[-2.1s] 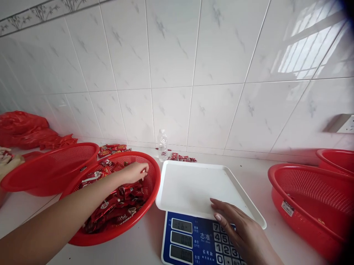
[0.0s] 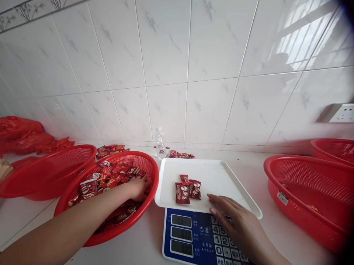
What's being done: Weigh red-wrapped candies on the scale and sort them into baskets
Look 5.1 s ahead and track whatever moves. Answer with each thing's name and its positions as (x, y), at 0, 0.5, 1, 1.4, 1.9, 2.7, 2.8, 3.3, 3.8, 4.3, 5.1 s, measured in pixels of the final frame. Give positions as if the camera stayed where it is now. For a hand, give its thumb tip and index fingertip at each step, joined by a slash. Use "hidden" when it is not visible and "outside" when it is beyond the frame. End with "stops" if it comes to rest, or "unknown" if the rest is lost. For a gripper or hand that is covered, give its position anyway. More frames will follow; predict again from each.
dark red candy packet: (183, 194) (183, 194) (183, 194) (183, 194) (183, 194) (183, 194) (183, 194) (187, 194) (193, 194) (201, 195) (199, 190)
large red candy packet: hidden hidden hidden (123, 178) (148, 174) (173, 195) (174, 188) (185, 190) (188, 193) (218, 210) (224, 188)
small orange-red candy: hidden hidden (143, 180) (138, 164) (162, 157) (197, 182) (208, 170) stops
small pink-white candy: hidden hidden hidden (142, 174) (168, 166) (180, 177) (182, 178) (189, 172) (187, 176) stops
left hand: (147, 201)/(151, 192) (146, 205)/(142, 201) (140, 181)/(140, 181) (140, 173)/(140, 169) (165, 166)/(164, 162) (191, 201)/(190, 169) (189, 198)/(185, 169) (198, 176)/(193, 171) (195, 192)/(185, 187) (214, 204)/(210, 204) (207, 202)/(204, 168)
right hand: (213, 207)/(207, 198) (213, 206)/(207, 198) (213, 207)/(207, 198) (214, 207)/(207, 198) (213, 206)/(207, 198) (213, 207)/(206, 197) (213, 207)/(207, 197) (213, 207)/(206, 197) (214, 207)/(208, 192) (228, 208)/(222, 218) (225, 196)/(221, 190)

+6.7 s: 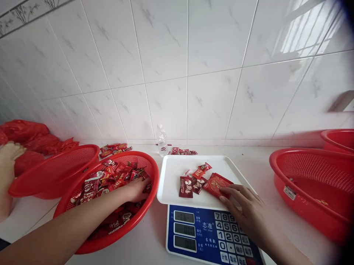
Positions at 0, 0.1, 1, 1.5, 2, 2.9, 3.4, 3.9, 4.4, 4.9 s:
small orange-red candy: (201, 171) (201, 171) (201, 171) (201, 171) (200, 178) (203, 179) (201, 177) stops
left hand: (149, 194)/(152, 184) (150, 188)/(152, 186) (184, 165)/(180, 168) (201, 168)/(196, 161) (211, 169)/(203, 172) (216, 201)/(212, 174) (184, 188)/(188, 170) (184, 186)/(185, 179) (217, 192)/(210, 172) (206, 167)/(205, 174)

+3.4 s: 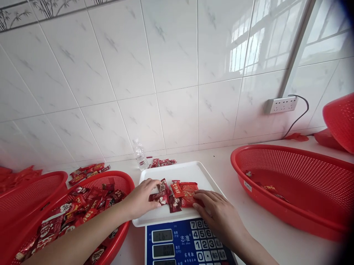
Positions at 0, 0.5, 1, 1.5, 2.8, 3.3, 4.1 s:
dark red candy packet: (159, 198) (160, 197) (161, 203) (162, 209) (164, 197) (106, 207) (4, 224)
left hand: (160, 204)/(163, 184) (160, 203)/(161, 195) (189, 202)/(184, 182) (177, 179)/(179, 185) (169, 180)/(164, 191) (59, 169)/(54, 177) (176, 195)/(170, 181)

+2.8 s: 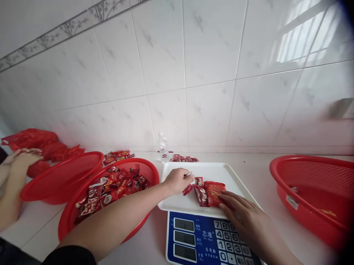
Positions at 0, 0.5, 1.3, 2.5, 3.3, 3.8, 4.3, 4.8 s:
dark red candy packet: (188, 189) (137, 185) (68, 180) stops
large red candy packet: (215, 193) (215, 193) (215, 193) (137, 156) hidden hidden hidden hidden
large red candy packet: hidden hidden hidden hidden hidden hidden (180, 186) (195, 192)
small red and gold candy: hidden hidden hidden hidden hidden hidden (181, 170) (190, 174)
left hand: (194, 175)/(188, 183) (102, 148)/(98, 154) (202, 189)/(193, 176) (136, 150)/(135, 148) (144, 200)/(146, 179) (139, 174)/(143, 174) (177, 169)/(176, 166) (147, 196)/(149, 187)
right hand: (222, 204)/(218, 196) (222, 208)/(219, 196) (222, 204)/(217, 196) (229, 209)/(224, 192) (228, 206)/(221, 196) stops

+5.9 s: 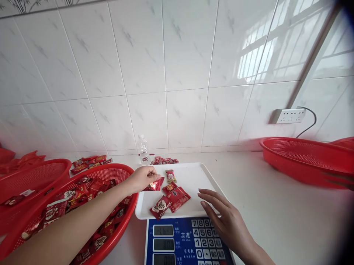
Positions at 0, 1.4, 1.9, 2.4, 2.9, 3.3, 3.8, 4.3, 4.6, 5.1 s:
large red candy packet: (178, 198) (178, 198) (178, 198) (184, 201) hidden hidden hidden hidden hidden hidden
small red candy with white logo: (153, 185) (153, 185) (153, 185) (153, 185) (153, 185) (153, 185) (162, 177) (176, 184) (173, 184) (193, 167)
dark red candy packet: (160, 207) (160, 207) (160, 207) (180, 184) hidden hidden hidden hidden hidden hidden
left hand: (162, 176)/(156, 181) (156, 245)/(151, 205) (152, 228)/(151, 207) (153, 236)/(154, 215) (153, 233)/(154, 215) (152, 231)/(154, 215) (151, 228)/(153, 214) (148, 228)/(150, 215) stops
right hand: (204, 203)/(196, 196) (164, 203)/(162, 175) (176, 195)/(178, 172) (192, 180)/(186, 172) (254, 169)/(258, 171) (168, 197)/(167, 172) (165, 178)/(165, 176) (178, 189)/(175, 177) (172, 186)/(170, 183) (195, 170)/(197, 167)

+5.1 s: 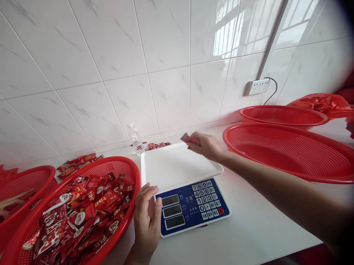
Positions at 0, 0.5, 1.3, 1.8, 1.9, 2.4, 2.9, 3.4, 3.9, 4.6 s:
bunch of bright red candy packets: hidden hidden hidden (116, 185) (111, 184) (142, 159) (174, 171) stops
dark red candy packet: hidden hidden hidden hidden hidden hidden hidden hidden (129, 193) (164, 177)
left hand: (158, 200)/(159, 191) (161, 201)/(162, 192) (122, 212)/(123, 187) (117, 192)/(121, 190) (113, 188)/(117, 185) (153, 155)/(154, 152) unknown
right hand: (189, 145)/(190, 143) (246, 144)/(248, 136) (198, 176)/(195, 170) (200, 176)/(197, 171) stops

